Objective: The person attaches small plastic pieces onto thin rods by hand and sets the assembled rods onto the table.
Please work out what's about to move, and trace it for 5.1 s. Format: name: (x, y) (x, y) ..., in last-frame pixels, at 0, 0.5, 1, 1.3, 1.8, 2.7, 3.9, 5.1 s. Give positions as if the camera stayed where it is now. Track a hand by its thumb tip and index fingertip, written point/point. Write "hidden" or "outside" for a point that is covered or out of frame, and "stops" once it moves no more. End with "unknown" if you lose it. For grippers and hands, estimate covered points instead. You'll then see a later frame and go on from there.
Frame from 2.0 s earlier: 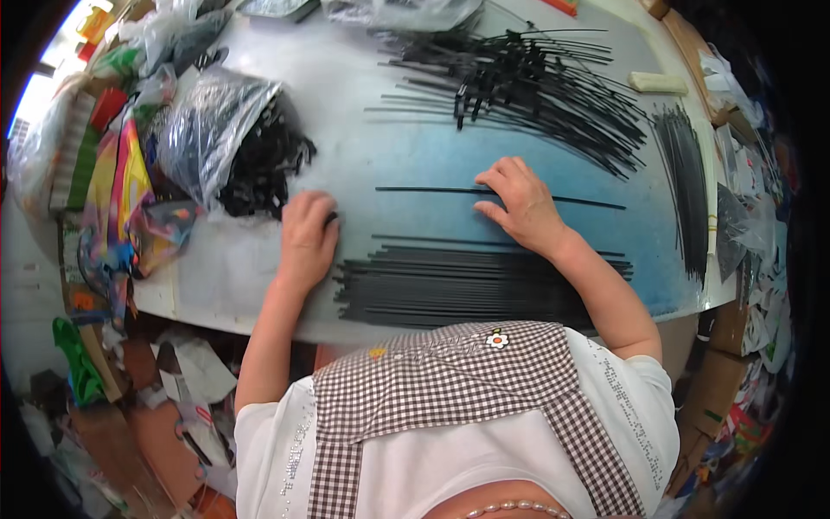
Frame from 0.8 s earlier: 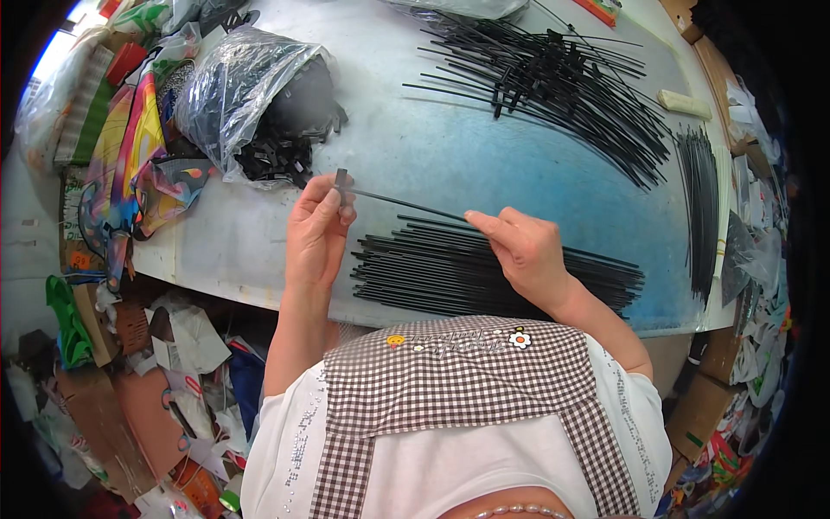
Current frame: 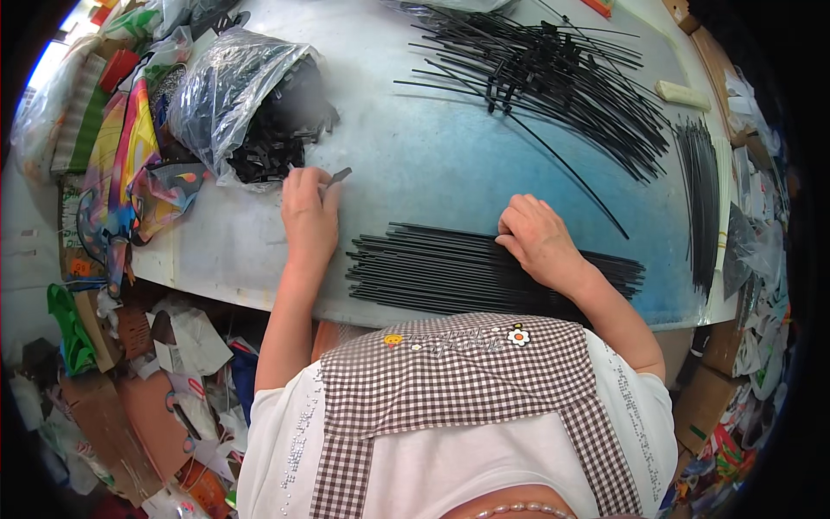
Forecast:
thin black rod: hidden (493, 213) (517, 216) (527, 217) (492, 212) (523, 148) stops
small black plastic connector: (338, 176) (351, 175) (360, 181) (367, 186) (465, 204) (472, 110) stops
thin black rod: hidden hidden hidden hidden hidden (499, 225) (473, 211) (529, 162)
small black plastic connector: hidden hidden hidden hidden (316, 199) (344, 190) (437, 191) (482, 120)
small black plastic connector: hidden hidden hidden hidden hidden hidden (293, 195) (341, 188)
left hand: (332, 189)/(325, 184) (347, 182)/(353, 170) (357, 186)/(359, 178) (361, 193)/(361, 185) (456, 216)/(454, 203) (342, 199)/(339, 187) (424, 212)/(431, 184) (344, 200)/(334, 185)
right hand: (505, 241)/(509, 230) (495, 217)/(475, 199) (505, 220)/(480, 205) (516, 217)/(494, 204) (469, 214)/(475, 187) (484, 229)/(478, 217) (449, 207)/(445, 193) (483, 229)/(479, 220)

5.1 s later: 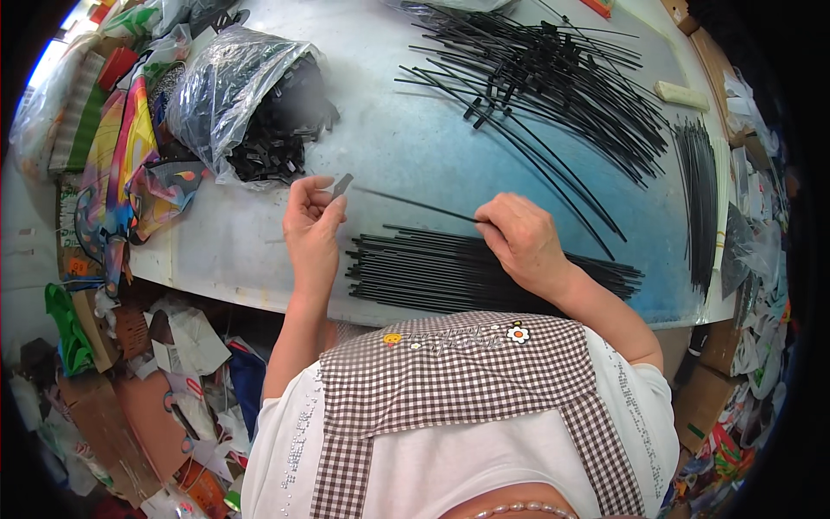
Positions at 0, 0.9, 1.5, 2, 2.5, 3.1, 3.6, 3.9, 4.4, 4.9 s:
thin black rod: (493, 226) (467, 218) (522, 151) hidden hidden hidden hidden hidden hidden hidden
small black plastic connector: (341, 187) (445, 211) hidden hidden hidden hidden hidden hidden hidden hidden
thin black rod: hidden hidden hidden (507, 214) (485, 214) (488, 220) (501, 160) hidden hidden hidden
small black plastic connector: hidden hidden hidden hidden (304, 173) (331, 174) (486, 153) hidden hidden hidden
small black plastic connector: hidden hidden hidden hidden hidden hidden hidden hidden (334, 168) (356, 179)
left hand: (343, 199)/(334, 184) (435, 223)/(451, 213) (281, 186)/(277, 171) (288, 184)/(284, 171) (303, 183)/(294, 171) (332, 184)/(327, 173) (429, 215)/(439, 199) (305, 170)/(305, 160) (337, 181)/(333, 170) (357, 192)/(352, 172)
right hand: (483, 228)/(479, 219) (456, 217)/(449, 198) (507, 250)/(512, 242) (522, 218)/(521, 201) (503, 224)/(486, 207) (510, 224)/(486, 207) (504, 184)/(505, 166) (504, 248)/(509, 237) (490, 225)/(479, 211) (488, 220)/(467, 205)

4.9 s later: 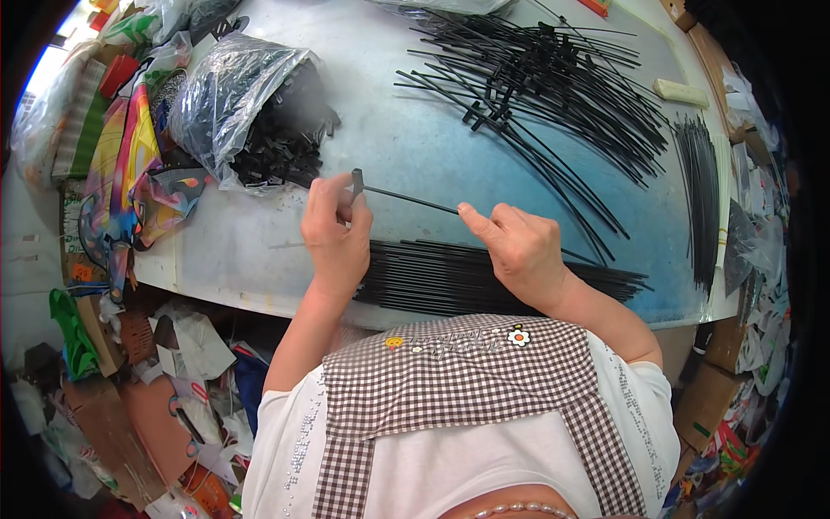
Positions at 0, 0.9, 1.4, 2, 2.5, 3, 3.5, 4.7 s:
thin black rod: (499, 224) (522, 174) (522, 174) hidden hidden hidden hidden hidden
small black plastic connector: (357, 184) (475, 141) (475, 141) (475, 141) (475, 141) (475, 141) (475, 141) hidden
thin black rod: hidden hidden (529, 231) (494, 227) (520, 175) hidden hidden hidden
small black plastic connector: hidden hidden (321, 176) (356, 178) (492, 152) hidden hidden hidden
thin black rod: hidden hidden hidden hidden hidden hidden (500, 228) (524, 160)
small black plastic connector: hidden hidden hidden hidden hidden (318, 163) (360, 178) (498, 143)
left hand: (359, 197)/(352, 177) (302, 184)/(296, 175) (321, 187)/(312, 183) (358, 192)/(347, 197) (432, 217)/(424, 192) (315, 177)/(309, 170) (360, 194)/(349, 173) (303, 193)/(303, 171)
right hand: (489, 222)/(467, 208) (501, 254)/(505, 244) (524, 231)/(524, 218) (494, 227)/(470, 209) (498, 177)/(500, 156) (510, 251)/(515, 244) (492, 230)/(465, 208) (514, 171)/(520, 147)

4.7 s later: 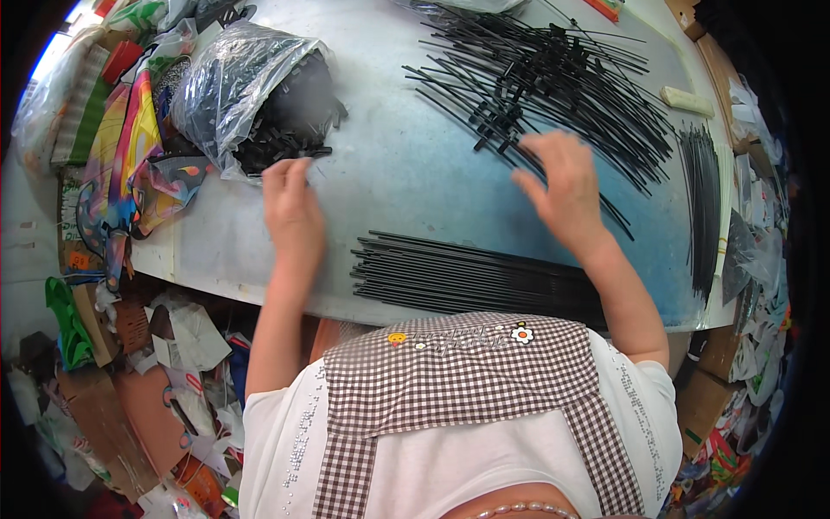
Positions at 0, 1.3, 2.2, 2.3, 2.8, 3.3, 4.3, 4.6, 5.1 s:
thin black rod: hidden (483, 220) (500, 225) (488, 223) (524, 166) hidden hidden hidden hidden
small black plastic connector: hidden (324, 173) (348, 164) (388, 186) (498, 158) (494, 163) (494, 163) hidden hidden
thin black rod: hidden hidden hidden hidden hidden (508, 234) (475, 213) hidden hidden
small black plastic connector: hidden hidden hidden hidden hidden (327, 155) (478, 208) hidden hidden
left hand: (306, 184)/(307, 162) (327, 178)/(323, 172) (350, 182)/(350, 161) (368, 183)/(369, 163) (325, 168)/(318, 147) (329, 166)/(324, 158) (466, 230)/(467, 224) (313, 169)/(310, 149) (324, 174)/(324, 161)
right hand: (522, 170)/(529, 147) (496, 227)/(477, 210) (518, 241)/(494, 219) (503, 232)/(487, 218) (523, 178)/(528, 161) (511, 239)/(512, 229) (483, 227)/(480, 196) (515, 231)/(518, 207) (508, 259)/(517, 254)

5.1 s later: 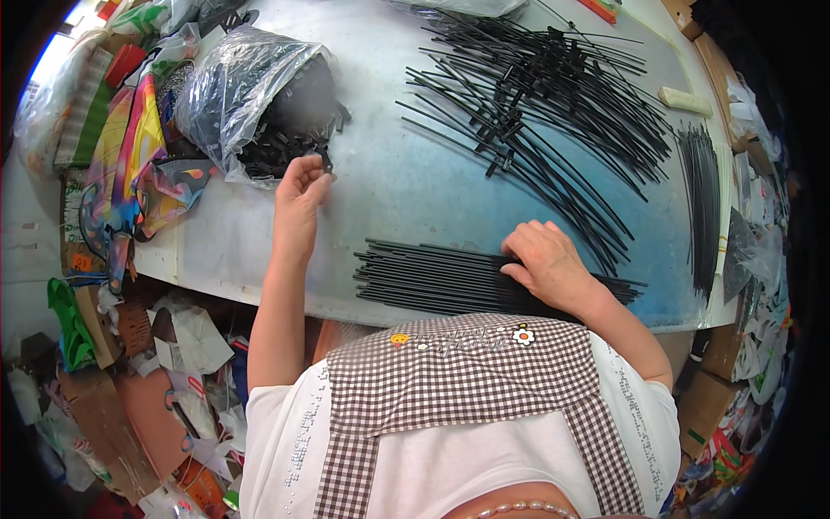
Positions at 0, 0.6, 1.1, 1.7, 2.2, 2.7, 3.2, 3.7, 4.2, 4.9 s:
thin black rod: hidden (502, 225) (505, 225) (514, 217) (512, 226) (527, 174) hidden hidden hidden hidden
small black plastic connector: (326, 162) (342, 176) (348, 178) (349, 181) (355, 171) (509, 165) hidden hidden hidden hidden
thin black rod: hidden hidden hidden hidden hidden hidden hidden (505, 224) (496, 215) (524, 174)
small black plastic connector: hidden hidden hidden hidden hidden hidden hidden (321, 164) (358, 172) (489, 165)
left hand: (326, 178)/(326, 165) (336, 188)/(341, 165) (339, 190)/(349, 161) (338, 194)/(350, 163) (345, 184)/(353, 150) (428, 211)/(433, 190) (286, 186)/(286, 174) (323, 176)/(320, 171) (347, 182)/(363, 166) (344, 180)/(332, 161)
right hand: (509, 260)/(517, 255) (505, 231)/(492, 213) (509, 231)/(491, 212) (530, 224)/(506, 208) (531, 236)/(504, 217) (506, 189)/(507, 166) (516, 264)/(521, 255) (490, 223)/(476, 206) (486, 218)/(467, 200) (524, 166)/(533, 146)

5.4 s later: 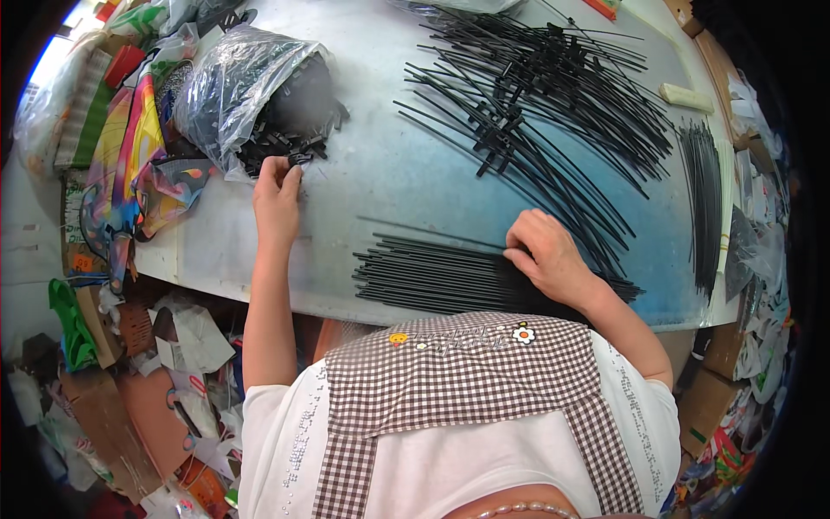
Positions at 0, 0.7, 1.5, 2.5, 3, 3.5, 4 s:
thin black rod: (499, 247) (491, 224) (492, 240) (509, 230) (511, 225) (500, 208) (484, 214)
small black plastic connector: (298, 160) (331, 179) (343, 167) hidden hidden hidden hidden
small black plastic connector: hidden hidden hidden hidden (319, 148) (352, 159) (462, 205)
pile of black rods with connectors: (539, 106) (539, 106) (539, 106) (541, 88) stops
left hand: (297, 170)/(293, 164) (324, 167)/(342, 161) (324, 160)/(360, 159) (313, 151)/(305, 139) (323, 154)/(315, 146) (350, 169)/(360, 161) (445, 214)/(448, 210)
right hand: (510, 254)/(516, 248) (506, 232)/(485, 215) (501, 238)/(486, 227) (542, 140)/(527, 102) (490, 228)/(487, 215) (486, 205)/(471, 189) (468, 218)/(465, 195)

